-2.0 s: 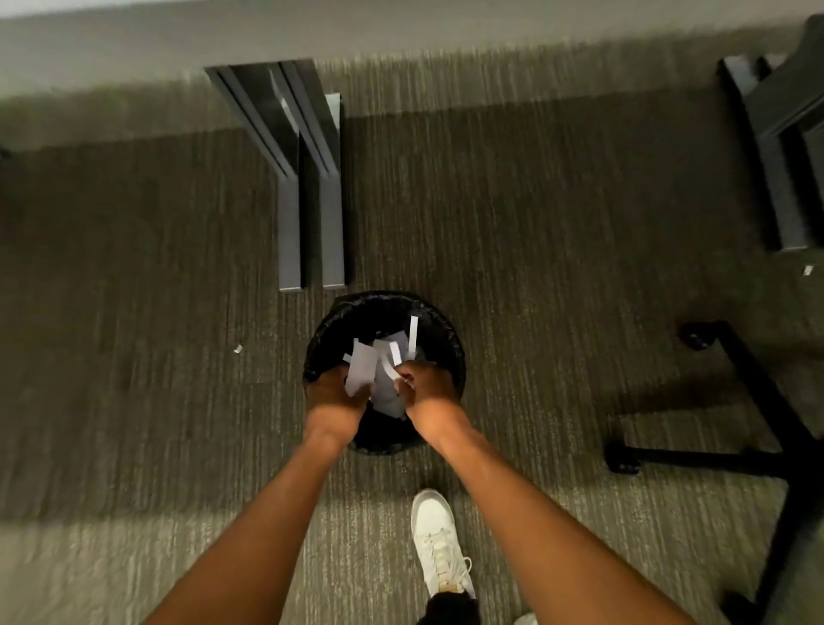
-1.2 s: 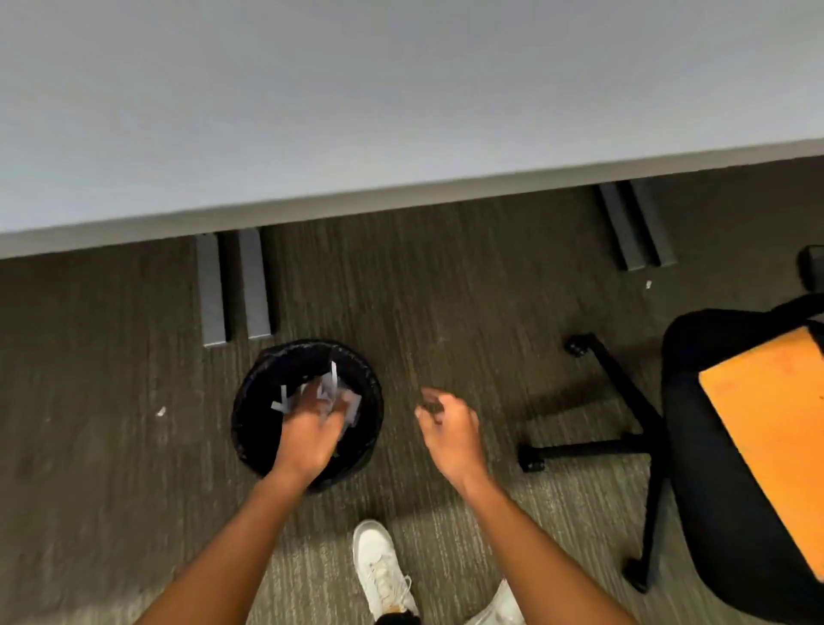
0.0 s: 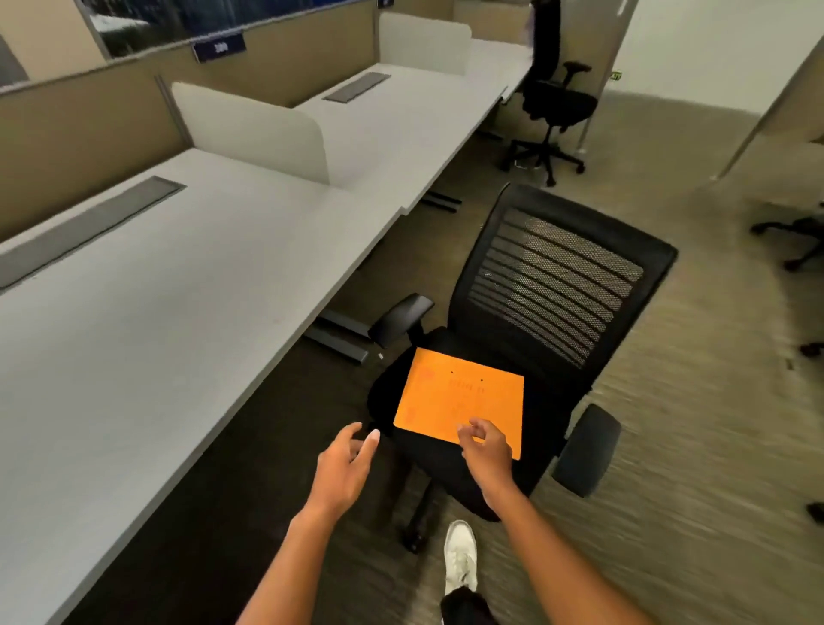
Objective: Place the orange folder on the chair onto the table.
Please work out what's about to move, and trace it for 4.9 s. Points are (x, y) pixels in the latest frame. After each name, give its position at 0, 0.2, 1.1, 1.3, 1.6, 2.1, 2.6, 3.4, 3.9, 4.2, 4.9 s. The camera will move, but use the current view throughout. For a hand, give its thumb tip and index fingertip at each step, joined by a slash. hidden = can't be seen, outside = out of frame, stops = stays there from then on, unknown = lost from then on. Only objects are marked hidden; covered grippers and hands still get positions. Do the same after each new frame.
orange folder: (461, 401) (461, 401) (462, 402) (459, 408) (459, 414) (454, 414) (466, 362) (352, 214) (123, 241) outside outside
left hand: (376, 431)/(362, 420) (408, 398)/(394, 390) (437, 367)/(432, 365) (439, 367)/(438, 361) (437, 362)/(444, 349) (429, 368)/(423, 363) (424, 336)/(420, 338) (311, 235)/(296, 254) (48, 323)/(40, 330) outside outside
right hand: (459, 426)/(466, 421) (472, 408)/(477, 409) (439, 423)/(442, 443) (433, 425)/(432, 443) (432, 424)/(429, 435) (449, 432)/(451, 434) (490, 382)/(496, 383) (409, 224)/(410, 219) (210, 226)/(215, 220) (16, 294)/(43, 279) outside

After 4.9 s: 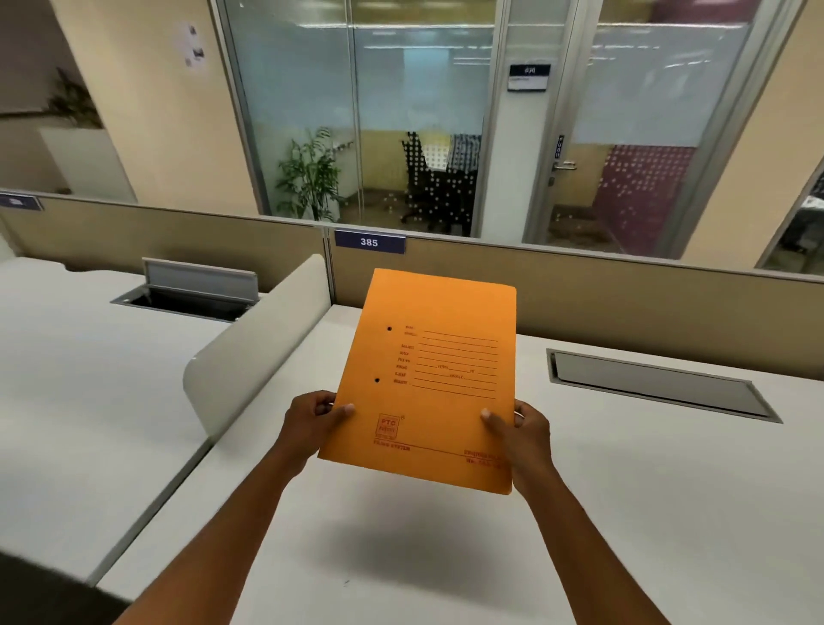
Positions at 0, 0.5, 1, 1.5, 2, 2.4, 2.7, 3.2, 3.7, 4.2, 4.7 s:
orange folder: (426, 379) (409, 367) (376, 355) (363, 356) (355, 351) (355, 351) (354, 350) stops
left hand: (352, 403)/(349, 402) (342, 377)/(345, 376) (313, 362)/(319, 359) (301, 360)/(309, 357) (291, 362)/(296, 364) (294, 354)/(296, 354) (301, 348)/(302, 352) (321, 355)/(319, 356) (357, 387)/(353, 385) (413, 478)/(396, 461) outside/(429, 580)
right hand: (486, 402)/(503, 399) (466, 377)/(472, 375) (418, 360)/(422, 357) (395, 357)/(401, 357) (381, 352)/(390, 354) (379, 349)/(389, 355) (385, 349)/(397, 357) (401, 348)/(410, 349) (439, 392)/(449, 391) (523, 493)/(530, 485) outside

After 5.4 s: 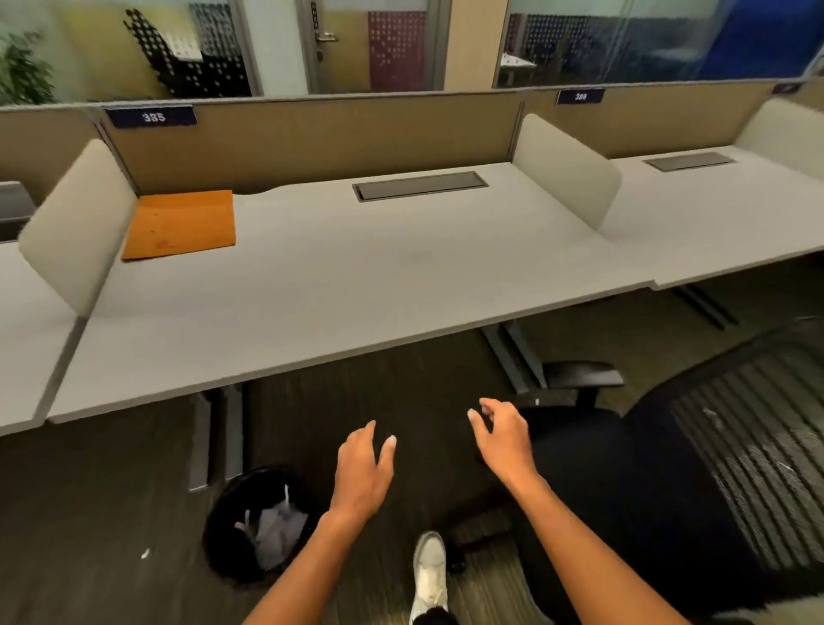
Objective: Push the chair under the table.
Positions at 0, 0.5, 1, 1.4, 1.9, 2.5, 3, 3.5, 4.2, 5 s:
black mesh-back office chair: (669, 483) (669, 483) (669, 483) (669, 483) (679, 494) (670, 502) (620, 496) (549, 474) (519, 483) (479, 452)
left hand: (392, 439)/(372, 421) (584, 521)/(557, 488) outside outside outside outside outside outside/(735, 545) (722, 610)/(639, 602) (614, 524)/(534, 516)
right hand: (473, 410)/(481, 399) (709, 524)/(717, 511) outside outside outside outside outside outside (786, 589)/(717, 512) (647, 500)/(638, 465)

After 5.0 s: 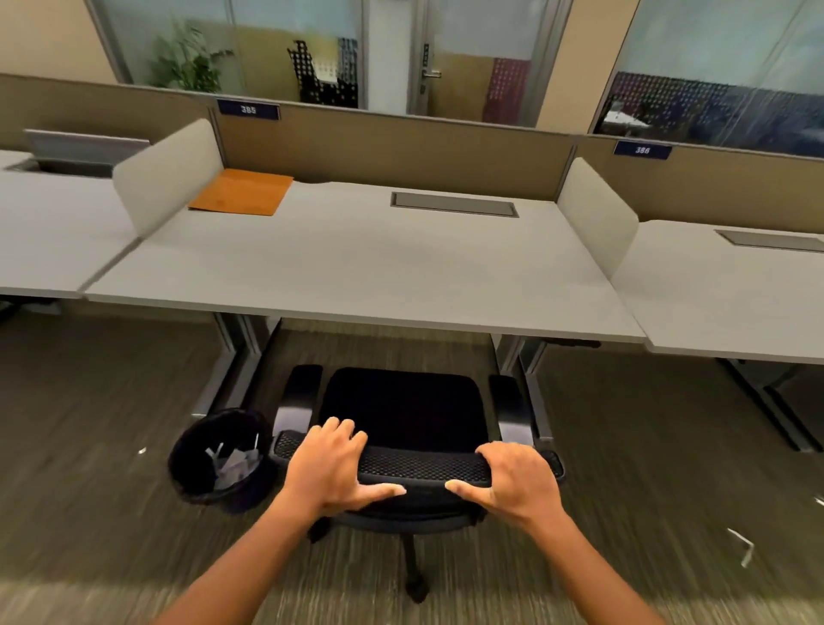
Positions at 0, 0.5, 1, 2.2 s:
black mesh-back office chair: (409, 451) (390, 419) (381, 404) (383, 385)
left hand: (403, 487)/(349, 462) (381, 410)/(339, 399) (375, 358)/(337, 355) (356, 312)/(327, 311)
right hand: (447, 480)/(480, 465) (419, 412)/(460, 410) (409, 363)/(449, 368) (391, 318)/(426, 321)

